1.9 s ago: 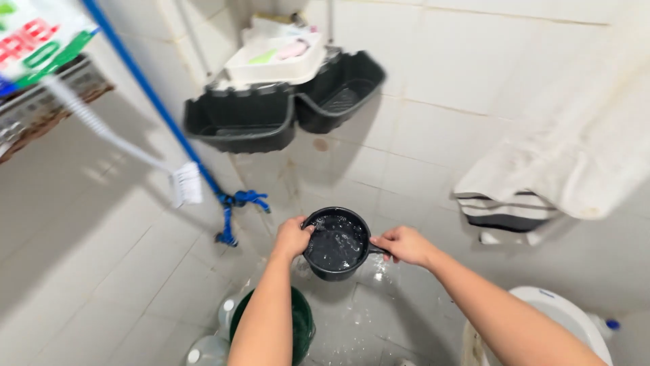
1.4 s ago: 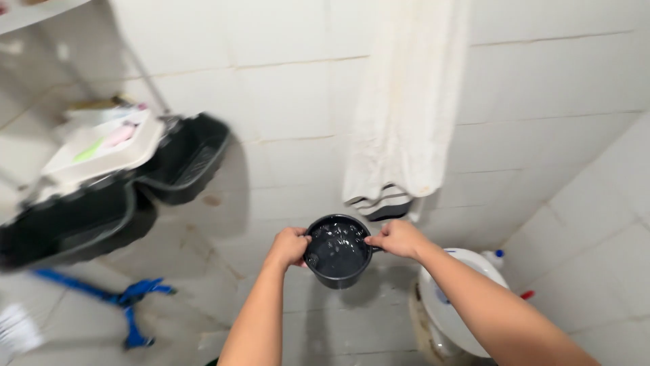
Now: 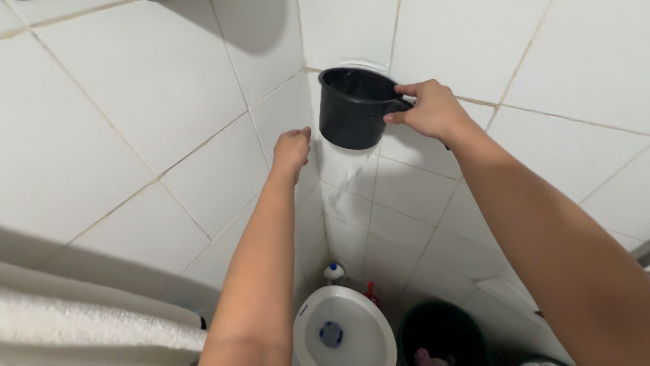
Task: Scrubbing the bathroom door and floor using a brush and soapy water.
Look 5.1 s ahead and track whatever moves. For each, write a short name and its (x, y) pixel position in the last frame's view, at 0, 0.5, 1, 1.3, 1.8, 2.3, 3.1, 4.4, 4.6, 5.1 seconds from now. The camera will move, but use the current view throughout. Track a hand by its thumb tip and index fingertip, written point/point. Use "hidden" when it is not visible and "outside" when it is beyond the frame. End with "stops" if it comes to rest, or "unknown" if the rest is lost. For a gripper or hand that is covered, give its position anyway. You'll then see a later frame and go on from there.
black plastic water dipper: (355, 108) (369, 227) (455, 158) (506, 192) (508, 321) (601, 226) (385, 279) (336, 260) (339, 257) (361, 289)
left hand: (307, 128)/(310, 137) (319, 202)/(317, 197) (380, 157)/(374, 170) (401, 184)/(387, 187) (407, 256)/(408, 253) (409, 257)/(409, 254) (345, 290)/(347, 286) (333, 281)/(330, 285) (325, 288)/(328, 283) (302, 365)/(300, 338)
right hand: (386, 125)/(394, 98) (398, 225)/(395, 214) (500, 157)/(494, 152) (545, 201)/(538, 189) (541, 305)/(531, 300) outside/(645, 221) (406, 304)/(388, 288) (370, 296)/(351, 277) (375, 298)/(359, 279) (385, 327)/(383, 309)

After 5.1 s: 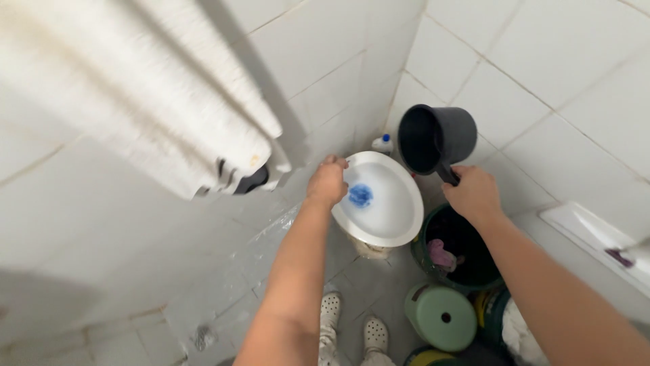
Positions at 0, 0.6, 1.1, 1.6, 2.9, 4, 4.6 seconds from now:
black plastic water dipper: (435, 139) (290, 219) outside outside outside outside outside
left hand: (341, 188)/(348, 165) (233, 291)/(210, 264) outside outside outside outside outside
right hand: (444, 185)/(450, 169) (313, 240)/(318, 235) outside outside outside outside outside

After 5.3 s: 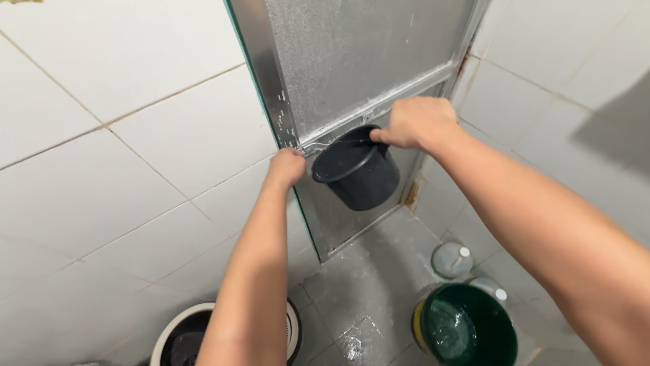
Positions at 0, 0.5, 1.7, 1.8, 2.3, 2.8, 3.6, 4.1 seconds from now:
black plastic water dipper: (356, 170) (338, 103) (423, 121) (432, 123) (430, 91) (472, 100) (509, 125) (495, 77)
left hand: (301, 159)/(304, 159) (295, 120)/(295, 120) (349, 132)/(349, 126) (353, 137)/(355, 125) (378, 122)/(381, 99) (385, 117)/(389, 101) (407, 127)/(410, 110) (402, 125)/(401, 107)
right hand: (373, 137)/(405, 132) (367, 76)/(398, 79) (449, 107)/(450, 91) (454, 107)/(452, 94) (465, 75)/(460, 66) (488, 77)/(482, 74) (517, 97)/(510, 94) (528, 53)/(521, 51)

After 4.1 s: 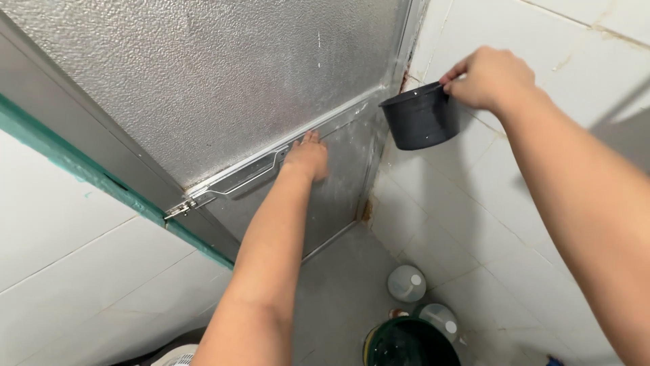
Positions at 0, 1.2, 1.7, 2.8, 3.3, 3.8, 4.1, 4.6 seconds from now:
black plastic water dipper: (420, 116) (327, 199) (289, 204) (431, 342) (435, 365) outside stops
dark green bucket with yellow label: (410, 345) (410, 345) (410, 345) (410, 345) (410, 345) (421, 361) (419, 362) outside
left hand: (319, 165)/(321, 141) (194, 194)/(192, 191) (199, 205)/(193, 194) (378, 323)/(374, 302) (402, 364)/(404, 345) (393, 349)/(400, 331) (387, 345)/(393, 328) (408, 362)/(405, 348)
right hand: (456, 91)/(449, 86) (365, 161)/(363, 151) (276, 175)/(274, 161) (451, 349)/(447, 345) outside outside outside outside

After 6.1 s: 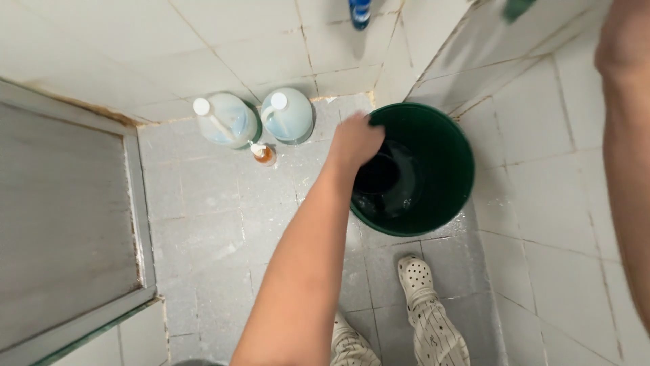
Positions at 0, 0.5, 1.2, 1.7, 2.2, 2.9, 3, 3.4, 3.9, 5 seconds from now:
black plastic water dipper: (377, 173) (377, 173) (377, 173) (377, 173) (385, 161) (386, 161) (393, 165) (393, 166) (378, 166) hidden
left hand: (375, 131)/(368, 128) (443, 71)/(435, 46) (375, 96)/(377, 72) (343, 152)/(347, 133) (354, 167)/(354, 151) (368, 175)/(359, 170) (371, 175)/(363, 173) (363, 176)/(360, 162) (341, 184)/(335, 171) outside

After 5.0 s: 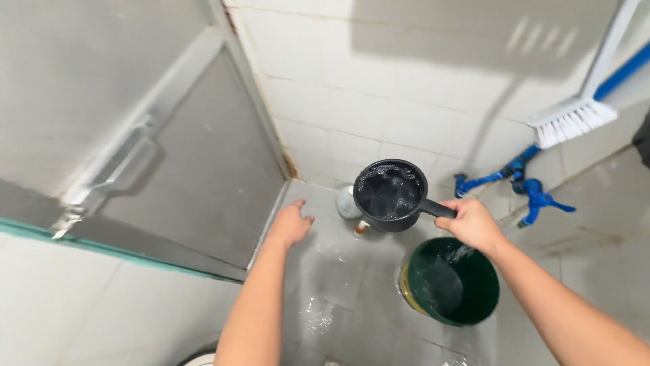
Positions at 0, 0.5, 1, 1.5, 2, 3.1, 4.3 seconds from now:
black plastic water dipper: (390, 194) (231, 162) (66, 124) (242, 100) (184, 42) (232, 68) (312, 110)
left hand: (313, 219)/(304, 201) (168, 190)/(161, 172) (85, 177)/(78, 173) (150, 154)/(151, 136) (165, 105)/(168, 89) (198, 118)/(198, 108) (189, 197)/(187, 185)
right hand: (441, 224)/(435, 214) (277, 158)/(280, 150) (121, 95)/(134, 95) (264, 84)/(270, 77) (220, 24)/(227, 24) (262, 52)/(254, 47) (312, 99)/(309, 99)

